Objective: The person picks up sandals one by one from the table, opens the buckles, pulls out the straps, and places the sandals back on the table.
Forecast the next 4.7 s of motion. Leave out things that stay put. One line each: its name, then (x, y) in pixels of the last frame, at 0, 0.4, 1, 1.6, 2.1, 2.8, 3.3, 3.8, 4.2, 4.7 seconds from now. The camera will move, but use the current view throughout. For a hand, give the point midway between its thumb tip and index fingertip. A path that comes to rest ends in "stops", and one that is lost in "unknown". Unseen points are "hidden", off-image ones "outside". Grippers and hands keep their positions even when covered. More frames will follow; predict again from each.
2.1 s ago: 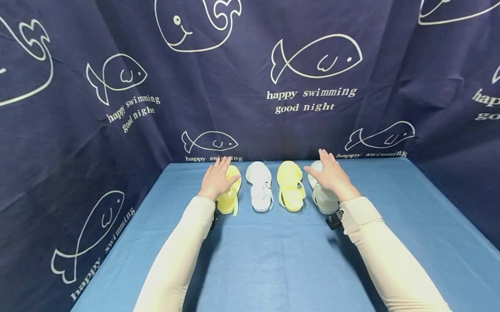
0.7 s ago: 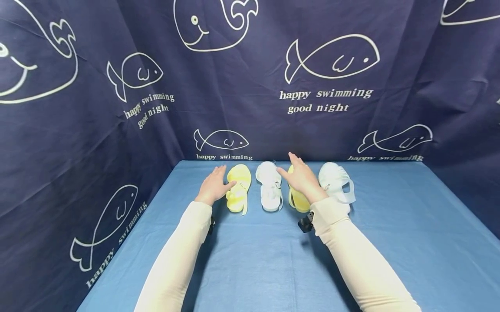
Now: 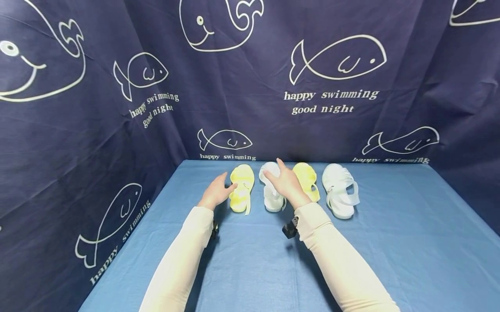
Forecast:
yellow sandal: (241, 189) (241, 189) (241, 189) (241, 188) (242, 188) (242, 190) (241, 194) (241, 198) (241, 201) (241, 204)
left hand: (236, 178) (236, 181) (237, 184) (241, 187) (241, 189) (241, 191) (240, 194) (240, 199) (240, 201) (239, 204)
right hand: (277, 164) (270, 165) (260, 173) (253, 185) (249, 192) (248, 197) (247, 202) (247, 206) (248, 210) (248, 214)

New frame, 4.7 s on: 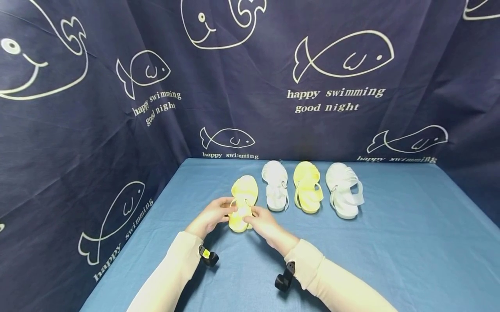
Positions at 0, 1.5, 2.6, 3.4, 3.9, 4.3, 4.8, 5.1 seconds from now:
left hand: (241, 204) (240, 211) (250, 208) (251, 211) (251, 211) (255, 211) stops
right hand: (250, 214) (249, 223) (254, 225) (256, 226) (256, 226) (256, 224) (257, 220) (258, 220)

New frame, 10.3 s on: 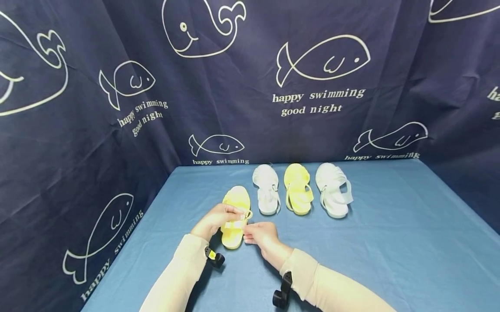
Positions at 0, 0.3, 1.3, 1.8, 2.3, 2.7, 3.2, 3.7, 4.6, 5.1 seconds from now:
right hand: (248, 230) (251, 225) (247, 230) (249, 226) (250, 224) (249, 226) (249, 228) (250, 224) (256, 216) (261, 207)

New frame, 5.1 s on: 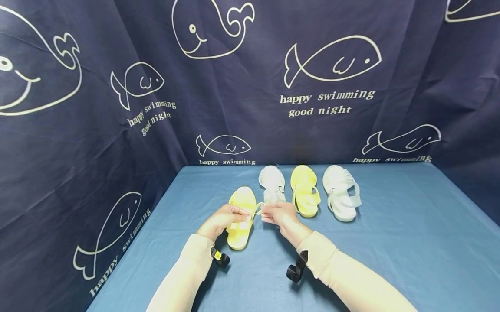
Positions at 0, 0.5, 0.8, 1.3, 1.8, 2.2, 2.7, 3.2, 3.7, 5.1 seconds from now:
left hand: (253, 217) (255, 219) (255, 219) (253, 216) (247, 215) (248, 215) (248, 214) (245, 213) (239, 210) (237, 208)
right hand: (267, 208) (268, 211) (262, 213) (254, 216) (252, 217) (249, 218) (251, 219) stops

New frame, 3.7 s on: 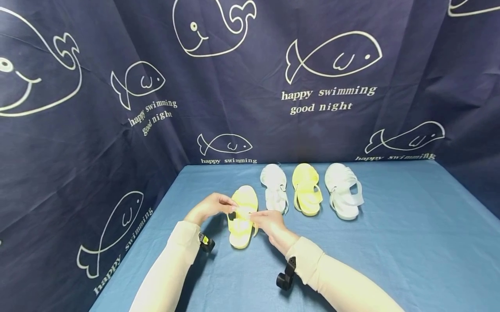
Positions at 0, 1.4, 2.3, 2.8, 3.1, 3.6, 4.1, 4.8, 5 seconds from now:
left hand: (241, 209) (238, 207) (251, 207) (249, 208) (247, 207) (247, 208) (245, 206) (251, 207) (252, 209)

